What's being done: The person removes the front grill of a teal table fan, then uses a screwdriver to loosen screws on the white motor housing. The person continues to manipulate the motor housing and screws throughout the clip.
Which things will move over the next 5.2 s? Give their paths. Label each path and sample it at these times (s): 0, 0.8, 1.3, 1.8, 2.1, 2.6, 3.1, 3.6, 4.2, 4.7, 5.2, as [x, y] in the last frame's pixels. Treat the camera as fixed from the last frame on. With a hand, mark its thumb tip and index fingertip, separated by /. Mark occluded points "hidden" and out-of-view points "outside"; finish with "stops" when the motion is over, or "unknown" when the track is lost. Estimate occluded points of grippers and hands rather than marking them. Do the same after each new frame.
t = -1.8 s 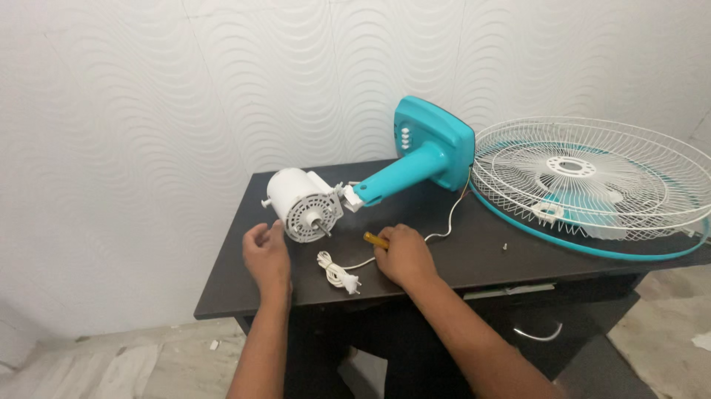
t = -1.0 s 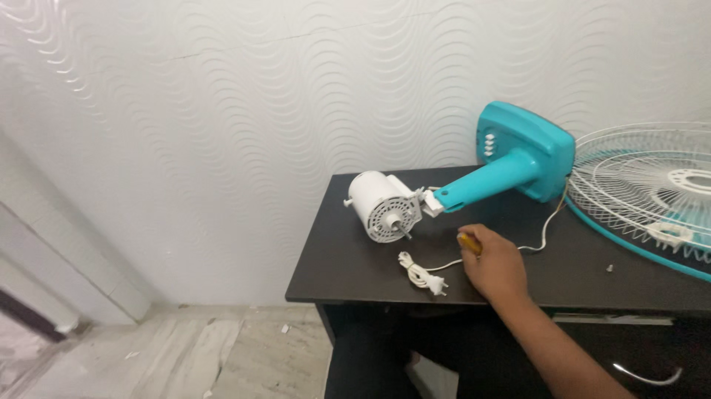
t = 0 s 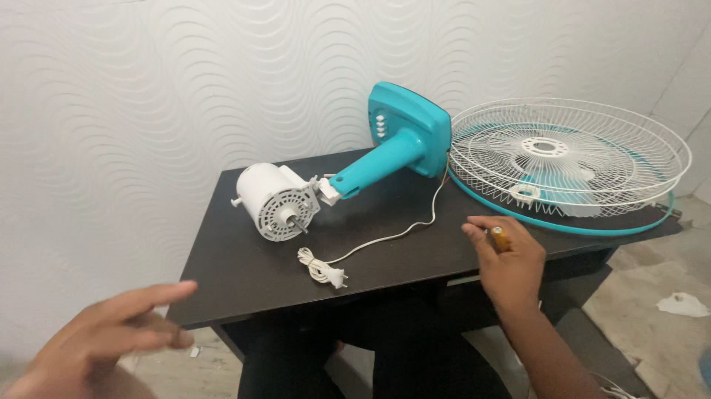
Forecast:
yellow-handled screwdriver: [499, 238] [521, 228] [515, 228] [506, 226] [505, 222] [467, 248] [302, 255] [302, 247] [305, 245] stops
left hand: [152, 305]/[165, 310] [231, 227]/[229, 227] [240, 230]/[233, 232] [242, 231]/[233, 233] [244, 235]/[233, 233] [266, 225]/[235, 224] [272, 225]/[256, 225] [274, 226]/[266, 235] stops
right hand: [467, 228]/[473, 218] [506, 236]/[514, 226] [501, 240]/[504, 228] [491, 235]/[498, 228] [492, 230]/[500, 223] [460, 221]/[430, 228] [287, 255]/[286, 239] [290, 250]/[299, 239] [294, 249]/[305, 242] stops

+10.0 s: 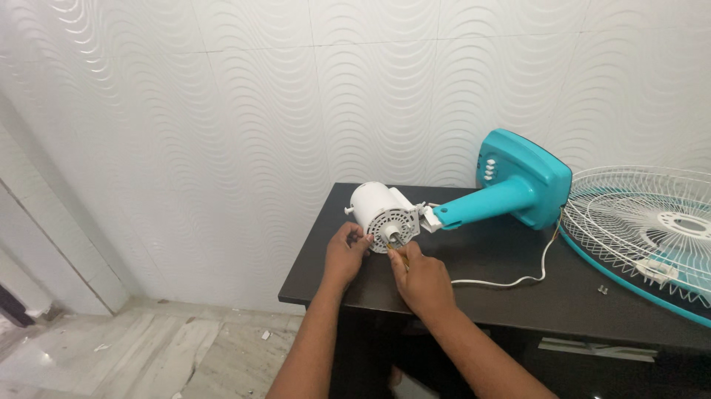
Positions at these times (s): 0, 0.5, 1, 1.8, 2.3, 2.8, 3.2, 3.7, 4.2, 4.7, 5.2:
right hand: [391, 255]/[400, 257] [393, 259]/[395, 248] [395, 258]/[396, 248] [392, 253]/[396, 240] [394, 252]/[399, 249] stops

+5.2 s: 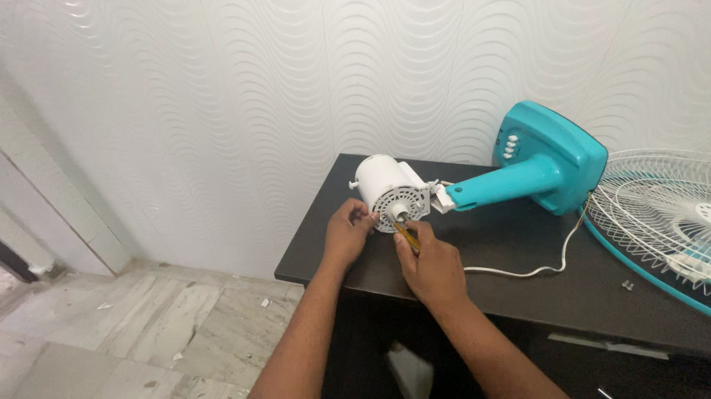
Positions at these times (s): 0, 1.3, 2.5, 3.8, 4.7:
left hand: [378, 215]/[370, 217] [380, 217]/[373, 217] [379, 217]/[368, 214] [385, 225]/[388, 211] [382, 223]/[381, 211]

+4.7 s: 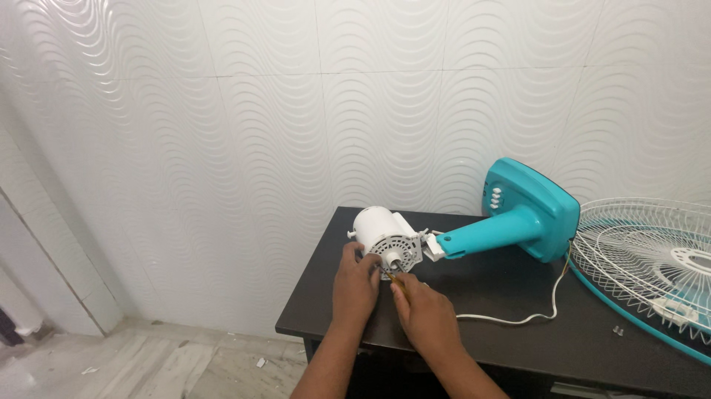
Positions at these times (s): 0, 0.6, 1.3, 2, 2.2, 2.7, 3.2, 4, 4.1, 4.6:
yellow-handled screwdriver: [397, 283] [396, 286] [397, 298] [399, 290] [398, 293] [398, 289] [396, 288] [397, 285] [398, 286] [403, 291]
left hand: [378, 271]/[376, 259] [379, 270]/[376, 261] [378, 271]/[376, 263] [377, 271]/[364, 262] stops

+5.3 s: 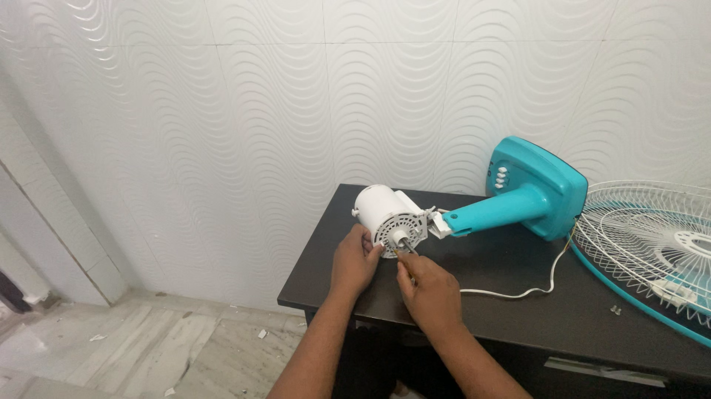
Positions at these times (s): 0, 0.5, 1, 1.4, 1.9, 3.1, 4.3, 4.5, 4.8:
yellow-handled screwdriver: [402, 263] [400, 260] [400, 264] [398, 260] [409, 262] [415, 247] [412, 253] [430, 228] [421, 208]
left hand: [382, 247]/[370, 241] [382, 247]/[369, 241] [382, 246]/[369, 240] [381, 246]/[369, 241] [389, 248]/[381, 228] [380, 234]/[372, 212] [382, 244]/[371, 220] [384, 242]/[355, 216] [384, 231]/[343, 215]
right hand: [399, 267]/[400, 255] [396, 265]/[404, 256] [393, 268]/[402, 261] [400, 272]/[393, 259] [403, 262]/[406, 251] [418, 252]/[418, 240] [410, 253]/[416, 255] [412, 243]/[421, 246] [406, 225]/[415, 228]

